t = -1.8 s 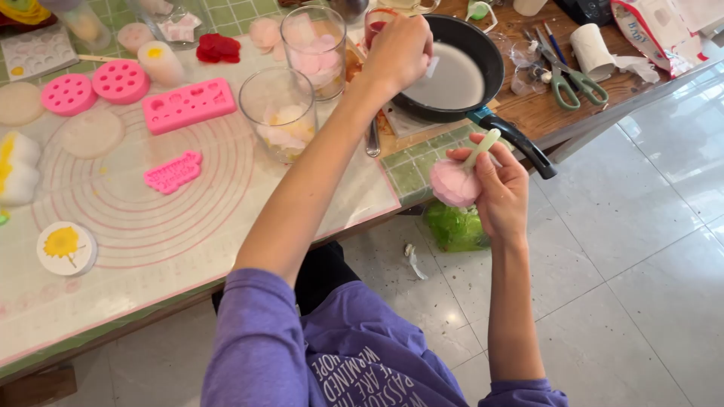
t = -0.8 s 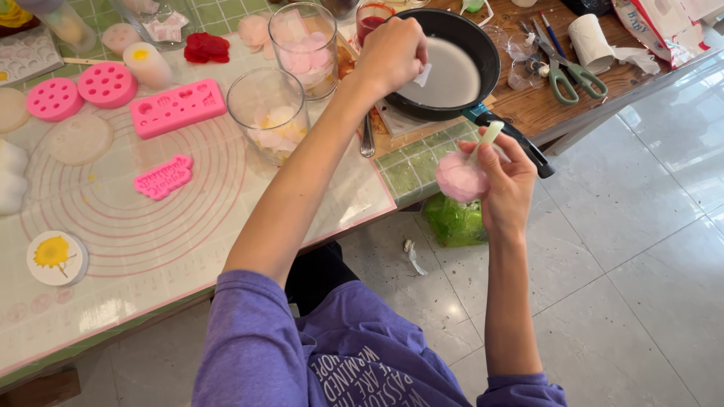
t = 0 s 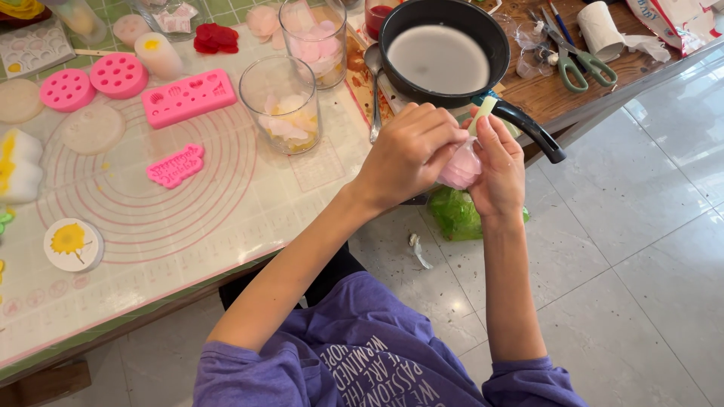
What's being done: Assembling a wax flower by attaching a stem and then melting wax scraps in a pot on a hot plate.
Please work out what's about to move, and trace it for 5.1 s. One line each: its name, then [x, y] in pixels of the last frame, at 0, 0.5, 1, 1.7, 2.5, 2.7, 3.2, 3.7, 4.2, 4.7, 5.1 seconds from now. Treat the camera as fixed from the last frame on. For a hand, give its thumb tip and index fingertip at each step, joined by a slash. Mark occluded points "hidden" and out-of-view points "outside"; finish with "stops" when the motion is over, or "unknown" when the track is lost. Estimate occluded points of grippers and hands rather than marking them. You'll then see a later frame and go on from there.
pink wax flower with pale green stem: [462, 165] [464, 176] [465, 182] [463, 184] [454, 170] [454, 166] [456, 159] [438, 164] [404, 178] [396, 190] [392, 193]
left hand: [456, 149]/[462, 137] [453, 164]/[466, 150] [440, 187]/[456, 169] [442, 184]/[451, 169] [467, 200]/[463, 145] [474, 207]/[463, 149] [483, 203]/[458, 146] [463, 213]/[440, 158] [431, 222]/[408, 170] [385, 248]/[379, 189] [414, 238]/[397, 191]
right hand: [488, 122]/[475, 110] [491, 131]/[477, 117] [489, 134]/[470, 124] [496, 146]/[481, 133] [487, 154]/[483, 140] [487, 149]/[483, 139] [483, 141]/[490, 130] [461, 149]/[467, 137] [426, 164]/[422, 153] [427, 184]/[416, 167] [418, 184]/[410, 169]

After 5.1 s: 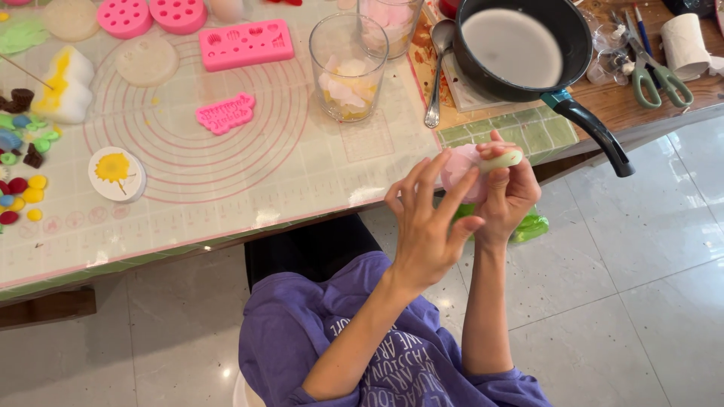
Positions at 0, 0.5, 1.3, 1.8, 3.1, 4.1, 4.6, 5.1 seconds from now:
pink wax flower with pale green stem: [466, 173] [459, 173] [529, 209] [541, 211] [555, 181] [515, 171] stops
thin pale pink wax petal: hidden hidden hidden hidden hidden hidden [450, 25] [484, 47]
left hand: [487, 220]/[475, 171] [460, 213]/[454, 165] [459, 201]/[454, 200] [486, 227]/[476, 228] [511, 211]/[493, 203] [330, 93]/[364, 61] [445, 17]/[452, 12] [493, 35]/[503, 34]
right hand: [500, 168]/[489, 152] [493, 165]/[481, 146] [591, 205]/[575, 199] [616, 205]/[591, 209] [615, 163]/[591, 157] [551, 145]/[536, 131] stops

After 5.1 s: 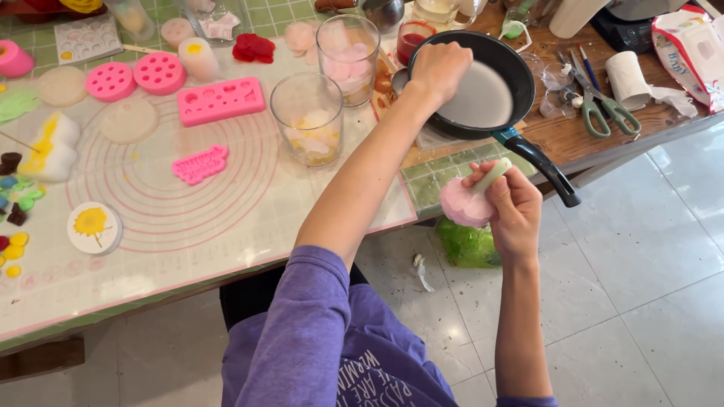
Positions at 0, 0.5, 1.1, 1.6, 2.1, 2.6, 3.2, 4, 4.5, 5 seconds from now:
pink wax flower with pale green stem: [469, 200] [476, 195] [492, 196] [496, 209] [498, 210] [495, 206] [489, 205] [482, 200] stops
thin pale pink wax petal: [432, 88] [464, 103] [496, 165] [495, 199] hidden hidden hidden hidden hidden hidden
left hand: [445, 74]/[453, 73] [458, 93]/[458, 93] [483, 171]/[489, 162] [476, 225]/[486, 211] [473, 227]/[482, 212] [470, 222]/[495, 200] [463, 221]/[494, 190] [476, 224]/[487, 185] [484, 227]/[486, 185] [478, 221]/[484, 185]
right hand: [496, 176]/[481, 167] [506, 170]/[491, 163] [539, 168]/[517, 161] [535, 173]/[510, 170] [539, 175]/[513, 171] [539, 177]/[516, 168] [530, 183]/[513, 170] [524, 182]/[508, 168] [516, 180]/[504, 167] [515, 182]/[504, 170]

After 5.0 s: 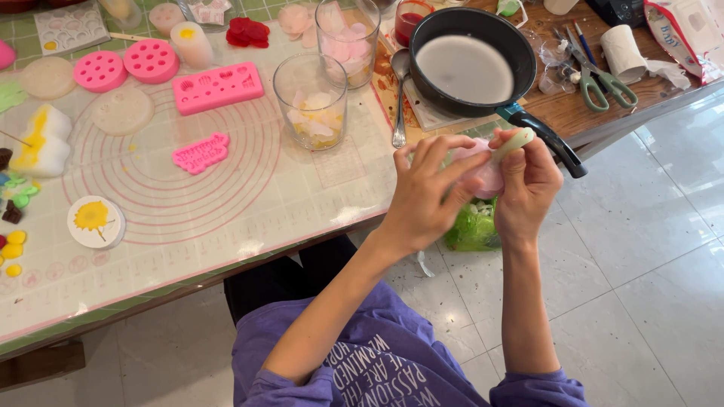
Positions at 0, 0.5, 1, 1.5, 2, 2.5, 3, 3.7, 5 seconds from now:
pink wax flower with pale green stem: [480, 168] [474, 160] [472, 159] [469, 159] [469, 158] [469, 156] [455, 177] [448, 166] [449, 114]
left hand: [481, 185]/[485, 151] [491, 200]/[476, 151] [474, 179]/[474, 144] [482, 184]/[480, 145] [484, 180]/[479, 140] [459, 180]/[464, 143] [464, 169]/[456, 153] [462, 163]/[463, 146] [441, 158]/[440, 145]
right hand: [514, 147]/[502, 137] [503, 140]/[496, 129] [504, 142]/[495, 131] [506, 139]/[500, 126] [499, 139]/[494, 125] [472, 137]/[480, 126] [453, 152]/[464, 137] [463, 139]/[467, 126] [447, 152]/[433, 144]

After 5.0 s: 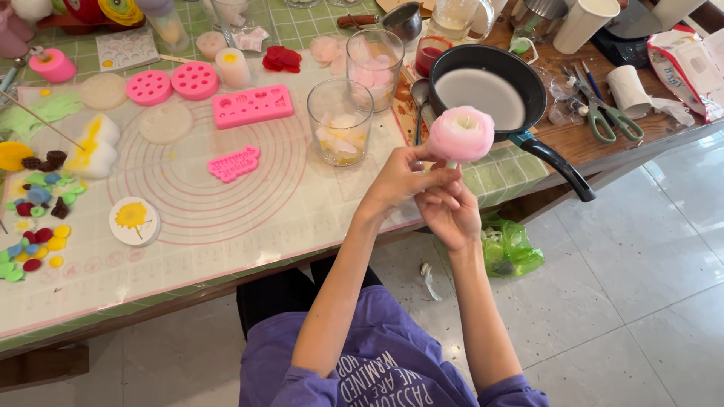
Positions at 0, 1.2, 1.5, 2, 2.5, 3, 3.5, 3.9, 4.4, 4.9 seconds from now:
pink wax flower with pale green stem: [460, 136] [454, 166] [454, 168] [453, 166] [435, 147] [363, 180] [241, 157] [261, 154] [263, 156] [264, 160]
left hand: [453, 175]/[452, 164] [438, 190]/[436, 165] [437, 185]/[435, 166] [440, 190]/[430, 168] [399, 139]/[387, 114] [319, 192]/[315, 158] [194, 169]/[191, 146] [225, 177]/[209, 148] [227, 175]/[214, 145] [228, 186]/[211, 143]
right hand: [459, 171]/[445, 163] [439, 208]/[449, 163] [437, 200]/[441, 172] [439, 192]/[441, 173] [420, 172]/[413, 150] [359, 193]/[355, 184] [244, 173]/[239, 163] [257, 175]/[252, 167] [256, 175]/[250, 169] [260, 174]/[256, 165]

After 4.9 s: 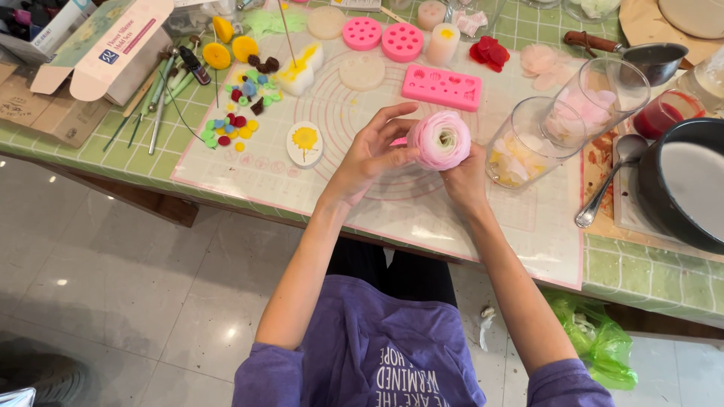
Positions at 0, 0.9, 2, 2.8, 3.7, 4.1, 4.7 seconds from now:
pink wax flower with pale green stem: [439, 141] [433, 149] [456, 116] [462, 120] [458, 125] [455, 126] [462, 128]
left hand: [414, 155]/[417, 108] [412, 135]/[417, 107] [438, 153]/[435, 139] [444, 180]/[457, 167] [455, 181]/[471, 165] [462, 187]/[475, 170] [468, 201]/[484, 184]
right hand: [427, 153]/[429, 143] [426, 157]/[429, 143] [443, 139]/[452, 122] [455, 145]/[464, 132] [453, 148]/[467, 138] [456, 149]/[468, 141] [456, 147]/[473, 141]

